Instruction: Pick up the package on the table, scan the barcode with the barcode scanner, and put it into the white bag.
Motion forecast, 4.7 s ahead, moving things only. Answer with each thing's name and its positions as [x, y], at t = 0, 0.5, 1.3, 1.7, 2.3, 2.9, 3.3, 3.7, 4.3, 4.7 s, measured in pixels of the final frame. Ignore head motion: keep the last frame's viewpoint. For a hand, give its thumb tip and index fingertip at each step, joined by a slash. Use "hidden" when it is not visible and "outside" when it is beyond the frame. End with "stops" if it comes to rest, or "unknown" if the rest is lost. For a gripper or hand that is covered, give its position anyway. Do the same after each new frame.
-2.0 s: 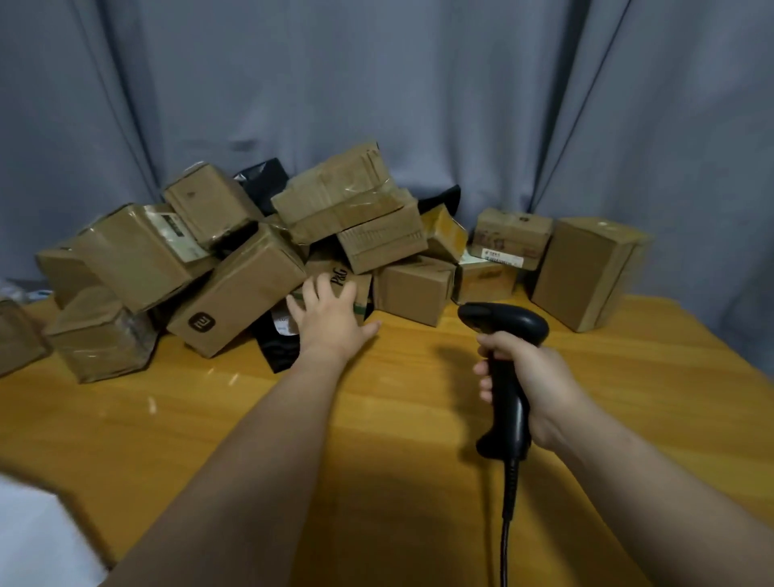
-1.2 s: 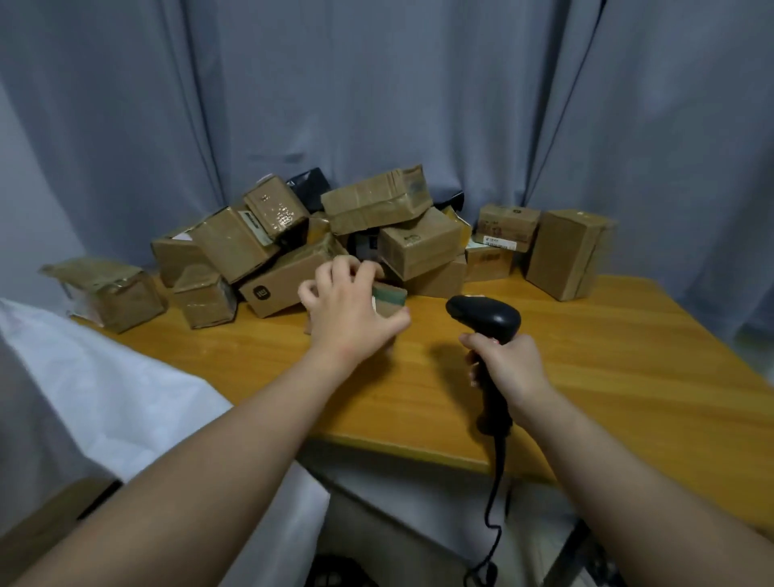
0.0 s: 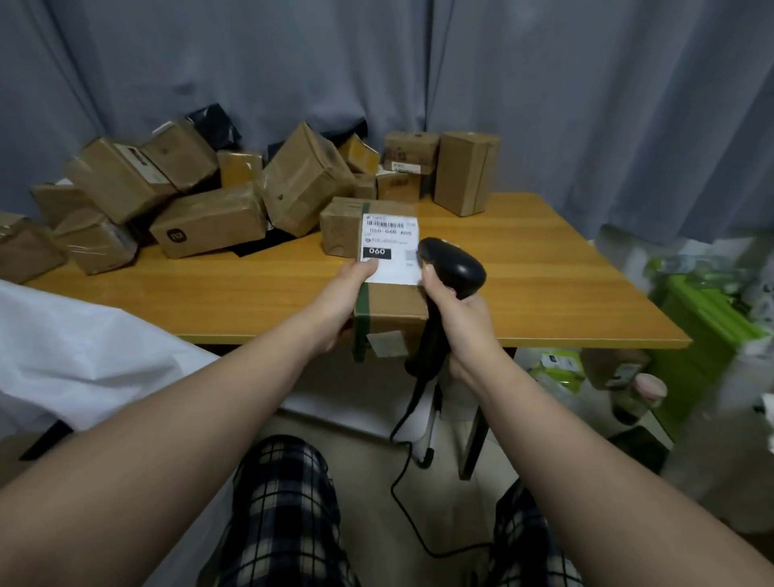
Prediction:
black barcode scanner: [446, 290] [465, 286] [458, 270] [460, 266] [450, 261] [444, 276] [416, 275] [197, 298] [203, 362] [229, 305]
P&G cardboard box with green tape: [391, 281] [408, 242] [407, 303] [394, 255] [356, 249] [359, 251] [345, 253] [98, 283] [129, 392] [85, 414]
left hand: [377, 260]/[378, 261] [389, 242]/[352, 195] [380, 254]/[344, 255] [402, 257]/[351, 201] [368, 262]/[298, 198] [372, 270]/[300, 200] [360, 270]/[280, 203] [85, 301]/outside [130, 411]/[20, 337] [109, 419]/outside
right hand: [420, 272]/[416, 268] [426, 293]/[443, 265] [426, 285]/[434, 269] [423, 288]/[433, 253] [413, 262]/[428, 281] [411, 280]/[422, 298] [381, 277]/[392, 291] [161, 321]/[177, 332] [187, 387]/[193, 372] [226, 338]/[218, 325]

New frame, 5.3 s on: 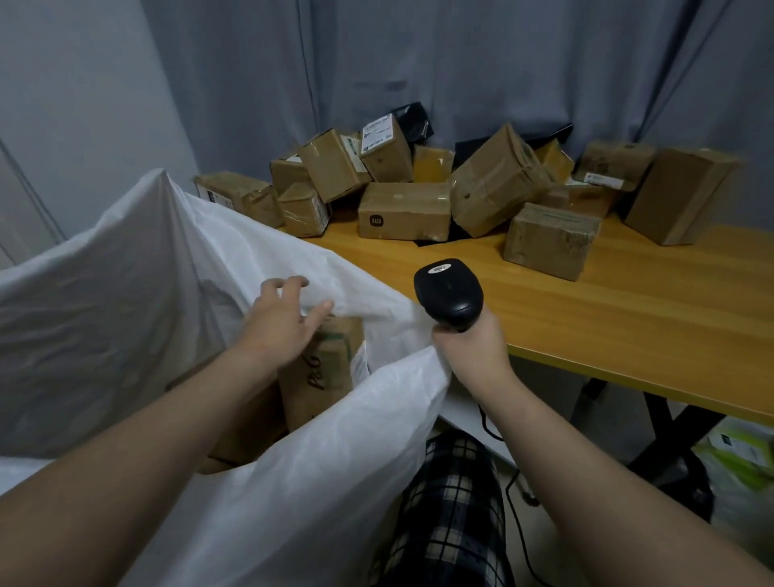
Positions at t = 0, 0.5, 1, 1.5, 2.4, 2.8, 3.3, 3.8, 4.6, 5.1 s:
black barcode scanner: [451, 303] [660, 271] [696, 299] [701, 306] [698, 352] [702, 346] [695, 344] [698, 347] [577, 311] [392, 316]
small cardboard box with blue-and-white label: [551, 241] [551, 241] [563, 239] [580, 277] [595, 282] [593, 277] [592, 278] [592, 277] [475, 249] [231, 307]
left hand: [333, 298]/[306, 281] [547, 241]/[523, 221] [601, 247]/[562, 206] [601, 270]/[535, 229] [597, 321]/[563, 288] [599, 315]/[564, 280] [603, 314]/[563, 279] [603, 314]/[563, 279] [483, 275]/[469, 267] [256, 322]/[223, 286]
right hand: [441, 332]/[444, 321] [625, 275]/[639, 265] [668, 294]/[667, 305] [663, 300]/[673, 296] [659, 340]/[667, 345] [664, 334]/[667, 351] [657, 332]/[658, 349] [659, 338]/[666, 357] [539, 307]/[548, 322] [363, 319]/[374, 328]

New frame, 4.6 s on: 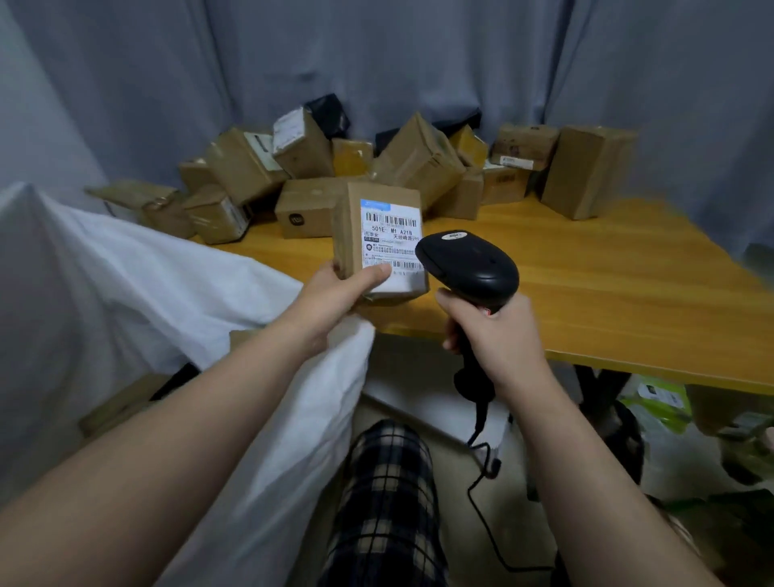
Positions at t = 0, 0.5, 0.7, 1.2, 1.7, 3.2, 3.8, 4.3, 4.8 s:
black barcode scanner: [470, 293] [298, 318] [313, 316] [418, 220] [449, 219] [474, 239] [630, 303] [619, 315] [621, 313]
small cardboard box with blue-and-white label: [380, 241] [126, 327] hidden hidden hidden hidden hidden hidden hidden
Xiaomi cardboard box: [308, 207] [308, 207] [308, 207] [308, 207] [329, 205] [389, 258] [509, 279] [505, 294] [509, 291]
left hand: [388, 266]/[378, 259] [155, 341]/[116, 306] [211, 316]/[180, 284] [353, 221]/[331, 195] [371, 228]/[351, 190] [335, 225]/[338, 243] [444, 275]/[412, 229] [452, 265]/[440, 253] [440, 276]/[441, 244]
right hand: [437, 293]/[445, 308] [265, 325]/[282, 332] [285, 319]/[300, 331] [390, 211]/[396, 220] [430, 200]/[431, 216] [451, 229]/[452, 231] [604, 275]/[597, 278] [591, 286]/[589, 279] [596, 281]/[582, 280]

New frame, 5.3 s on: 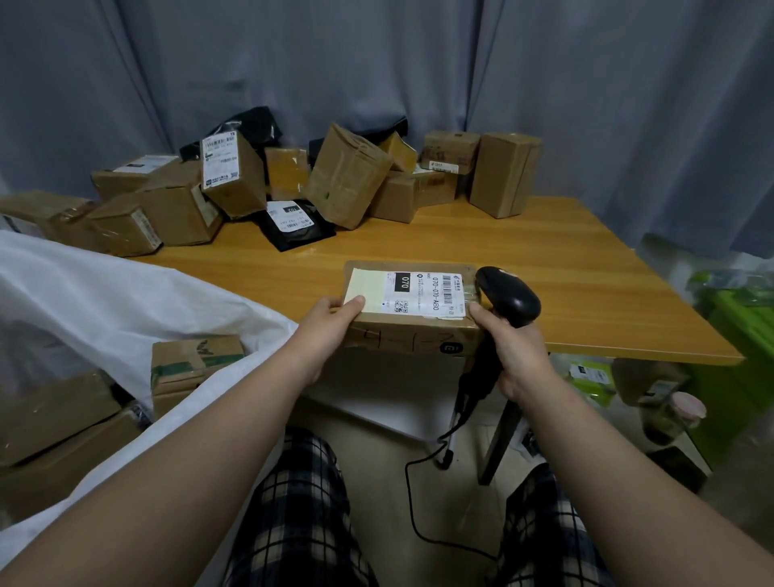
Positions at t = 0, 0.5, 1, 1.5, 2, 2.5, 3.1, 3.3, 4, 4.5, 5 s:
black barcode scanner: [499, 320] [527, 282] [532, 245] [475, 300] [476, 295] [478, 303] [481, 307] [479, 298] [479, 328] [381, 282] [174, 331]
Xiaomi cardboard box: [409, 305] [420, 290] [414, 272] [386, 266] [387, 263] [383, 262] [382, 259] [377, 254] [377, 255] [294, 230] [40, 363]
left hand: [361, 292]/[346, 295] [394, 294]/[355, 246] [394, 285]/[376, 271] [392, 293]/[353, 274] [395, 291]/[356, 272] [392, 289]/[353, 272] [392, 289]/[352, 273] [391, 285]/[346, 266] [396, 289]/[346, 265] [294, 260]/[250, 244] [47, 375]/outside
right hand: [470, 305]/[477, 294] [484, 290]/[492, 272] [496, 229]/[506, 223] [447, 290]/[447, 318] [447, 289]/[454, 318] [450, 297]/[458, 330] [452, 299]/[462, 333] [452, 298]/[459, 323] [459, 341]/[462, 358] [353, 299]/[360, 307] [154, 355]/[174, 354]

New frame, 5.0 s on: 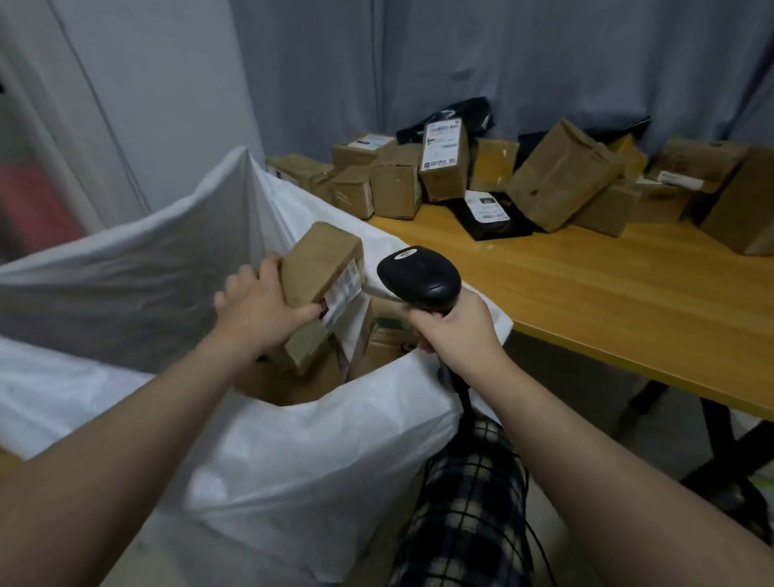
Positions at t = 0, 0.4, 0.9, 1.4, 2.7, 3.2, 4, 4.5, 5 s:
black barcode scanner: [426, 293] [506, 264] [622, 245] [653, 262] [735, 360] [743, 376] [730, 389] [730, 387] [605, 282]
Xiaomi cardboard box: [317, 290] [349, 345] hidden hidden hidden hidden hidden hidden hidden
black plastic mailer labeled 102: [487, 213] [487, 213] [487, 213] [511, 228] [599, 313] [606, 319] [608, 316] [604, 312] [511, 216]
left hand: [323, 301]/[278, 256] [419, 251]/[394, 220] [506, 244]/[493, 224] [519, 244]/[513, 248] [583, 279]/[550, 286] [626, 334]/[602, 318] [610, 348]/[603, 327] [608, 345]/[596, 324] [486, 240]/[489, 228]
right hand: [407, 309]/[419, 313] [482, 274]/[489, 282] [597, 238]/[602, 248] [628, 251]/[629, 262] [704, 341]/[709, 337] [705, 357]/[714, 349] [690, 368]/[693, 390] [688, 370]/[690, 391] [561, 276]/[572, 287]

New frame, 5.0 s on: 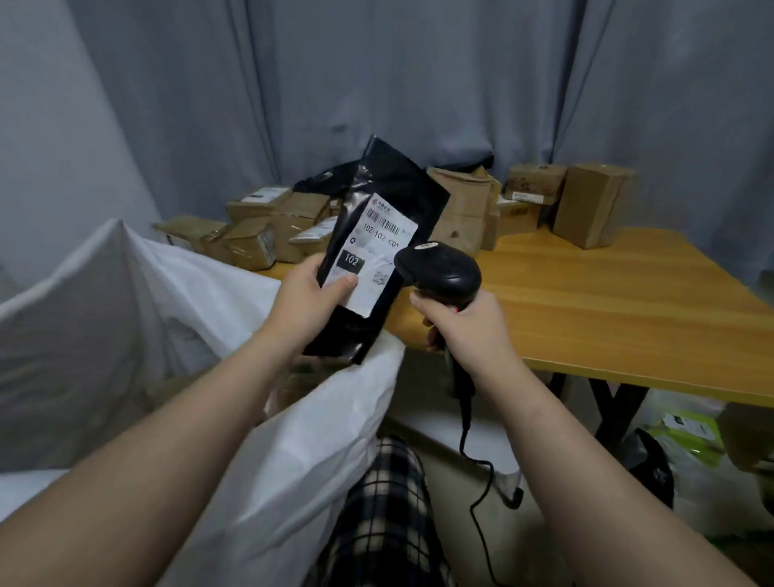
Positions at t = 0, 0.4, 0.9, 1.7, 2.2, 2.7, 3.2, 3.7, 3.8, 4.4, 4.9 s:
black barcode scanner: [444, 297] [381, 315] [442, 323] [493, 305] [523, 334] [535, 364] [561, 377] [557, 388] [558, 386] [555, 382] [372, 290]
black plastic mailer labeled 102: [373, 252] [215, 342] hidden hidden hidden [261, 405] [261, 405] [261, 405] [261, 405] [261, 405] hidden
black plastic mailer labeled 122: [416, 268] [416, 268] [416, 268] [432, 276] [463, 314] [493, 324] [494, 332] [485, 328] [484, 328] [483, 328] [334, 244]
left hand: [353, 276]/[353, 266] [197, 328]/[190, 325] [367, 301]/[361, 297] [423, 278]/[412, 272] [452, 325]/[425, 312] [475, 356]/[464, 343] [484, 389]/[473, 355] [482, 384]/[465, 352] [481, 383]/[465, 352] [481, 382]/[465, 350] [318, 299]/[303, 284]
right hand: [412, 297]/[421, 305] [351, 321]/[359, 320] [418, 322]/[426, 332] [471, 294]/[473, 307] [498, 318]/[502, 315] [504, 360]/[511, 349] [529, 376]/[543, 370] [528, 380]/[540, 407] [527, 377]/[542, 404] [524, 375]/[539, 397] [341, 302]/[354, 305]

